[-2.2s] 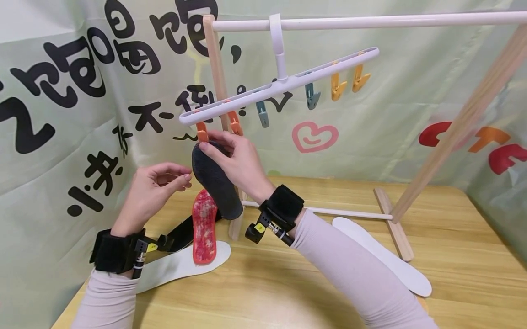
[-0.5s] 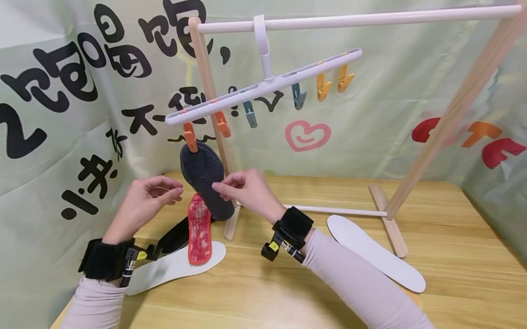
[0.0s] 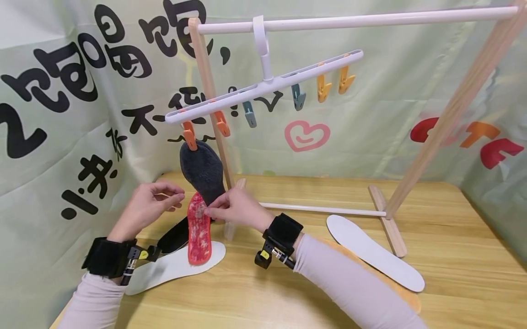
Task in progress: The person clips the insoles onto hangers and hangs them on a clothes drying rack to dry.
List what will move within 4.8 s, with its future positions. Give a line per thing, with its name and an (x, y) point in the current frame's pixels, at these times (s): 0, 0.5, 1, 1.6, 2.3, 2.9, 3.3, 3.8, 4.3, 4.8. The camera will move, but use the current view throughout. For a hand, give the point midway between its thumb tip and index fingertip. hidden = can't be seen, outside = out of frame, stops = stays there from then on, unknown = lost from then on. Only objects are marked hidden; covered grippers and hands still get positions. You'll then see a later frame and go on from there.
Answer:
red patterned insole: (199, 229) (199, 229) (198, 228) (199, 227) (200, 227) (199, 228) (198, 227) (195, 226) (193, 224) (192, 221)
left hand: (187, 196) (190, 205) (188, 209) (190, 211) (192, 215) (192, 215) (188, 215) (184, 216) (181, 214) (180, 211)
right hand: (211, 215) (208, 234) (207, 226) (208, 226) (210, 226) (211, 225) (209, 224) (204, 222) (201, 214) (199, 210)

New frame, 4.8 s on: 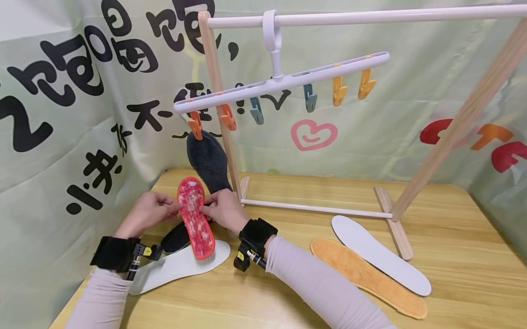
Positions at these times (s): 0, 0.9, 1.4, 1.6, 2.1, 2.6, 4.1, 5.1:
red patterned insole: (196, 218) (199, 214) (198, 212) (196, 210) (195, 206) (196, 202) (227, 194) (232, 190)
left hand: (184, 208) (186, 210) (185, 209) (184, 209) (181, 206) (183, 203) (218, 189) (224, 183)
right hand: (203, 208) (206, 205) (205, 204) (204, 203) (203, 201) (207, 199) (239, 196) (245, 169)

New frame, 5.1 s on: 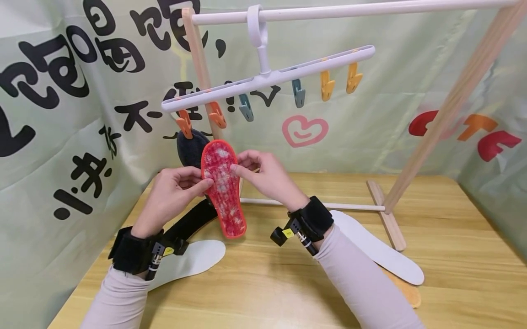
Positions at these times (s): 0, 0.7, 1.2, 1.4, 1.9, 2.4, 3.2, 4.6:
right hand: (237, 167) (233, 135) (224, 119) (221, 112) (213, 108) (213, 112) (215, 114) (219, 114)

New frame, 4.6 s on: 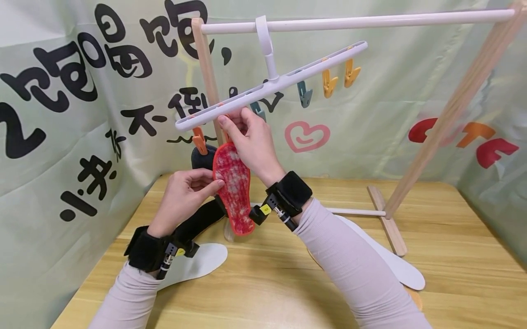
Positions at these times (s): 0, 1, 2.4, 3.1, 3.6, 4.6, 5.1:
red patterned insole: (234, 188) (237, 191) (240, 183) (240, 183) (241, 181) (240, 171) (234, 170)
left hand: (226, 183) (230, 184) (232, 174) (233, 174) (232, 176) (228, 180) (222, 183)
right hand: (225, 119) (226, 119) (227, 120) (228, 120) (227, 121) (240, 131) (250, 142)

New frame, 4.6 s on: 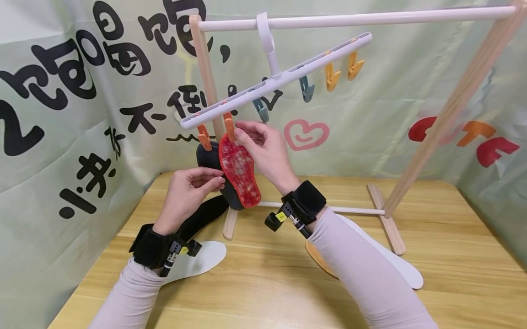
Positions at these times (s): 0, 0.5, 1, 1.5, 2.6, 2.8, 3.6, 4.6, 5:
left hand: (226, 178) (221, 182) (217, 185) (215, 188) (206, 186) (203, 185) (202, 192) (199, 201) (199, 204)
right hand: (239, 129) (249, 140) (249, 156) (239, 175) (223, 201) (220, 205) (215, 211) (216, 222) (218, 222)

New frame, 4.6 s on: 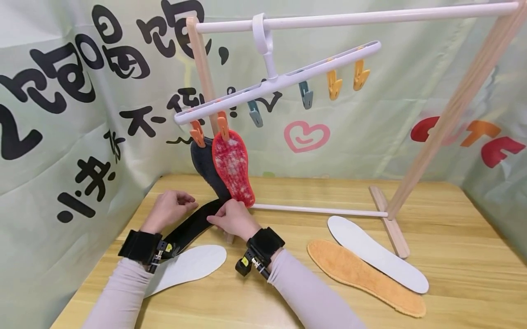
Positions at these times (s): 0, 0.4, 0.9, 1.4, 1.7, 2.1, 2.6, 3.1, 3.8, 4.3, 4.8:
right hand: (215, 225) (217, 225) (218, 226) (219, 226) (218, 226) (217, 226) (217, 225) (217, 223) (215, 209) (212, 205) (209, 205)

